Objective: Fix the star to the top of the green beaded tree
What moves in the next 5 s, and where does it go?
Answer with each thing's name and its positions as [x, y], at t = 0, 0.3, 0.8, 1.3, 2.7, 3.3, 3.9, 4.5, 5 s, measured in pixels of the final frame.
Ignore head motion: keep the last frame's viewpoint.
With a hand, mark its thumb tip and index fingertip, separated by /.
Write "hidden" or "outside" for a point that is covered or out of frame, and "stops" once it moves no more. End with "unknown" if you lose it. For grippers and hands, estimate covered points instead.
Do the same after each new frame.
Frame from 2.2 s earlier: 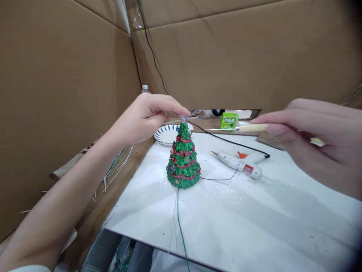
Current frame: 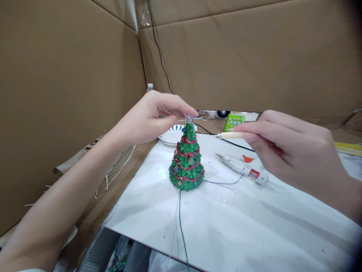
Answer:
wooden-handled needle tool: [234, 135] [230, 139] [229, 126] [230, 127] [230, 127] [229, 128] [230, 133] [230, 137] [230, 138]
left hand: [184, 116]/[201, 119] [184, 115]/[200, 118] [183, 122]/[200, 122] [180, 122]/[200, 122] [181, 123]/[200, 122] [180, 121]/[199, 120] [178, 118]/[197, 117] [179, 119]/[198, 118] [176, 118]/[197, 116]
right hand: [249, 136]/[236, 135] [245, 142]/[237, 142] [244, 123]/[230, 126] [243, 123]/[228, 125] [243, 122]/[228, 125] [244, 124]/[229, 125] [242, 135]/[230, 134] [241, 141]/[227, 139] [240, 142]/[226, 141]

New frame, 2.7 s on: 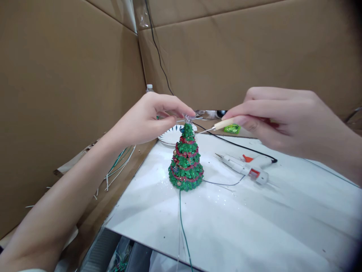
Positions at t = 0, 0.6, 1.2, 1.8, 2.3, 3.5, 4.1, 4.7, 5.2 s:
wooden-handled needle tool: [227, 123] [226, 124] [228, 130] [227, 134] [228, 135] [229, 135] [227, 137] stops
right hand: [240, 118]/[226, 122] [241, 120]/[226, 122] [240, 131]/[227, 131] [238, 137]/[225, 136] [238, 139]/[224, 138] [241, 139]/[220, 138] [237, 141]/[220, 141] [235, 141]/[218, 140] [234, 141]/[218, 140]

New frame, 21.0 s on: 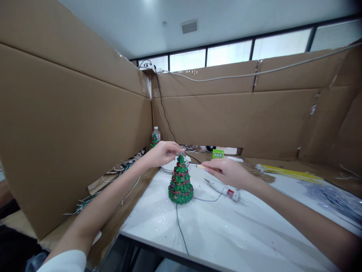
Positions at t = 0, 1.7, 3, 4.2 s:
white hot glue gun: [226, 190] [226, 190] hidden [198, 154]
wooden-handled needle tool: [202, 166] [270, 197] [256, 197] [256, 197]
right hand: [206, 169]/[200, 167] [273, 198]/[276, 206] unknown

